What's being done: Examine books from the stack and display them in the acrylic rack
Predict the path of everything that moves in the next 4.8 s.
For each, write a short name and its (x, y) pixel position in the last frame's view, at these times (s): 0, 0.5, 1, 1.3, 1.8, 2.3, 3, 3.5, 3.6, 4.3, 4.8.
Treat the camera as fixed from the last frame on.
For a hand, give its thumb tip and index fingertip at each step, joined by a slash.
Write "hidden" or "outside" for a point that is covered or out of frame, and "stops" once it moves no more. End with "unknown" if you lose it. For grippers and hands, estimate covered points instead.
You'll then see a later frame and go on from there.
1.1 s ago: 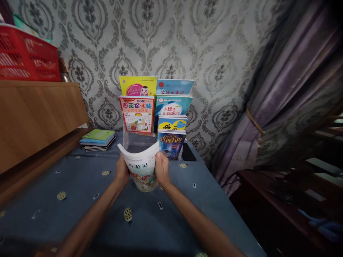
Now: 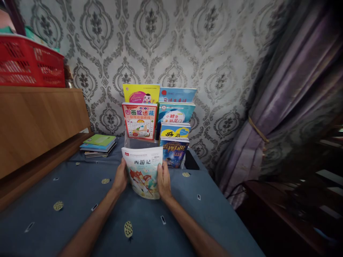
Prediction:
Journey to the West book with teal back: (144, 173) (145, 172) (139, 106) (140, 114) (141, 116) (141, 122) stops
left hand: (125, 156)/(134, 155) (129, 159)/(132, 163) (120, 100)/(124, 103) (124, 107)/(128, 111) (126, 106)/(129, 114) (127, 113)/(128, 101) (130, 112)/(135, 104) (129, 110)/(134, 104) (129, 111)/(133, 105) (125, 114)/(123, 108) (111, 149)/(106, 144)
right hand: (159, 165)/(155, 163) (160, 167)/(160, 172) (154, 105)/(155, 109) (154, 113)/(156, 116) (154, 113)/(153, 109) (156, 110)/(152, 109) (156, 111)/(151, 108) (155, 112)/(151, 108) (156, 113)/(151, 108) (152, 137)/(145, 131) (145, 189)/(138, 186)

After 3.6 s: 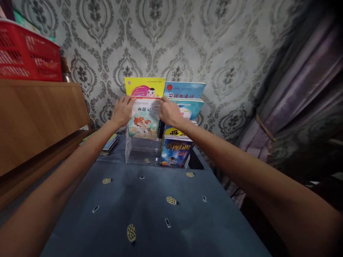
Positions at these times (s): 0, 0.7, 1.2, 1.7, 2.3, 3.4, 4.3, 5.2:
small green book with boy on cover: (89, 137) (89, 137) (89, 137) (98, 134) (95, 141) (92, 160) (110, 196) (143, 208)
left hand: (130, 107)/(135, 101) (126, 110)/(124, 104) (111, 147)/(107, 142) (111, 147)/(106, 146) (104, 150)/(103, 148) (99, 163)/(104, 155) (113, 208)/(123, 193) (139, 235)/(152, 223)
right hand: (160, 110)/(154, 104) (156, 136)/(148, 129) (148, 191)/(140, 188) (149, 189)/(142, 188) (148, 189)/(141, 189) (147, 190)/(140, 190) (147, 189)/(140, 188) (149, 193)/(143, 187)

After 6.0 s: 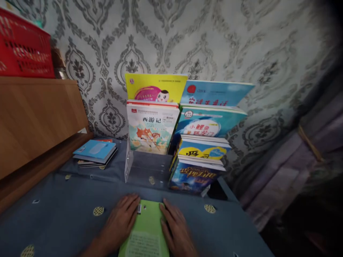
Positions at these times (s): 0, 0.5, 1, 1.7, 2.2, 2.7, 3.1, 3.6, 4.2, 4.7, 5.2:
small green book with boy on cover: (146, 234) (143, 240) (141, 236) (142, 244) (144, 245) (142, 249) (141, 247) (142, 248) (140, 246) outside outside
left hand: (135, 211)/(142, 199) (135, 206)/(140, 200) (132, 207)/(136, 202) (149, 216)/(153, 209) (151, 212)/(157, 207) (151, 213)/(157, 210) (151, 211)/(157, 204) (151, 211)/(157, 204) (150, 209)/(155, 200) (158, 222)/(165, 219) (165, 256)/(161, 247)
right hand: (164, 220)/(158, 205) (160, 215)/(155, 204) (159, 220)/(156, 209) (161, 219)/(158, 214) (163, 216)/(156, 203) (156, 231)/(149, 216) (162, 221)/(160, 212) (162, 231)/(160, 230) (163, 227)/(163, 204) (166, 218)/(167, 201) (175, 211)/(169, 205)

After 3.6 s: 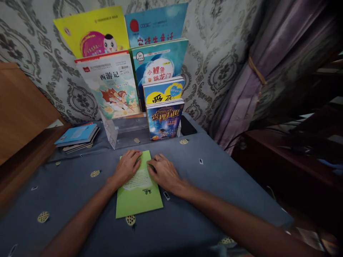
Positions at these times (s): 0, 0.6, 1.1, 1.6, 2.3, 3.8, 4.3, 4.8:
small green book with boy on cover: (137, 182) (136, 182) (131, 191) (130, 189) (132, 191) (140, 177) stops
left hand: (139, 159)/(144, 154) (138, 159)/(142, 153) (145, 163)/(151, 160) (153, 179)/(150, 175) (146, 170)/(145, 176) (157, 205)/(155, 182) (155, 203)/(156, 195) (155, 198)/(155, 200)
right hand: (149, 167)/(149, 168) (151, 165)/(149, 152) (151, 159)/(152, 149) (158, 153)/(153, 152) (158, 152)/(154, 151) (145, 170)/(139, 169) (150, 161)/(144, 155) (150, 165)/(145, 156)

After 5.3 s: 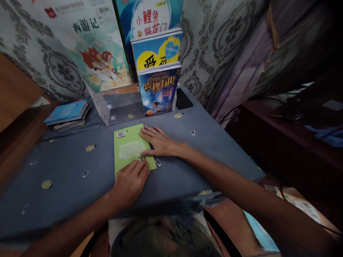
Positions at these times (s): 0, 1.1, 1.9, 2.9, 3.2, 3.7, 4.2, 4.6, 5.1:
small green book with boy on cover: (132, 150) (132, 151) (129, 152) (128, 153) (130, 157) (130, 157) (134, 190) (126, 135) (136, 148)
left hand: (149, 170)/(150, 166) (120, 155)/(123, 139) (125, 198)/(127, 169) (127, 203)/(125, 170) (128, 210)/(127, 177) (132, 208)/(127, 173) (109, 228)/(128, 216) (106, 141)/(113, 135) (123, 149)/(123, 141)
right hand: (141, 155)/(138, 134) (150, 173)/(138, 158) (138, 169)/(130, 160) (132, 179)/(129, 154) (139, 208)/(131, 177) (144, 207)/(135, 168) (162, 221)/(146, 217) (144, 145)/(141, 145) (149, 144)/(155, 149)

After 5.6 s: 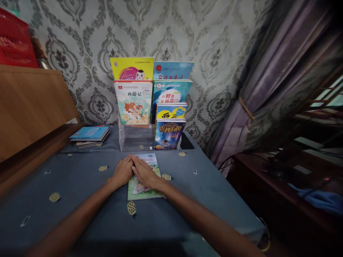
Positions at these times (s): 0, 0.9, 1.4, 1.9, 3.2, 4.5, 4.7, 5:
small green book with boy on cover: (145, 176) (145, 175) (144, 175) (145, 174) (139, 174) (140, 170) stops
left hand: (131, 167)/(137, 159) (135, 162)/(136, 160) (154, 180)/(161, 176) (161, 198)/(163, 194) (155, 165)/(150, 170) (148, 186)/(151, 185) (149, 188)/(151, 186) (144, 198)/(152, 185)
right hand: (132, 168)/(130, 157) (156, 159)/(151, 153) (156, 159)/(150, 153) (156, 158)/(150, 153) (164, 150)/(159, 148) (153, 162)/(148, 160) (151, 164)/(147, 161) (150, 179)/(146, 166)

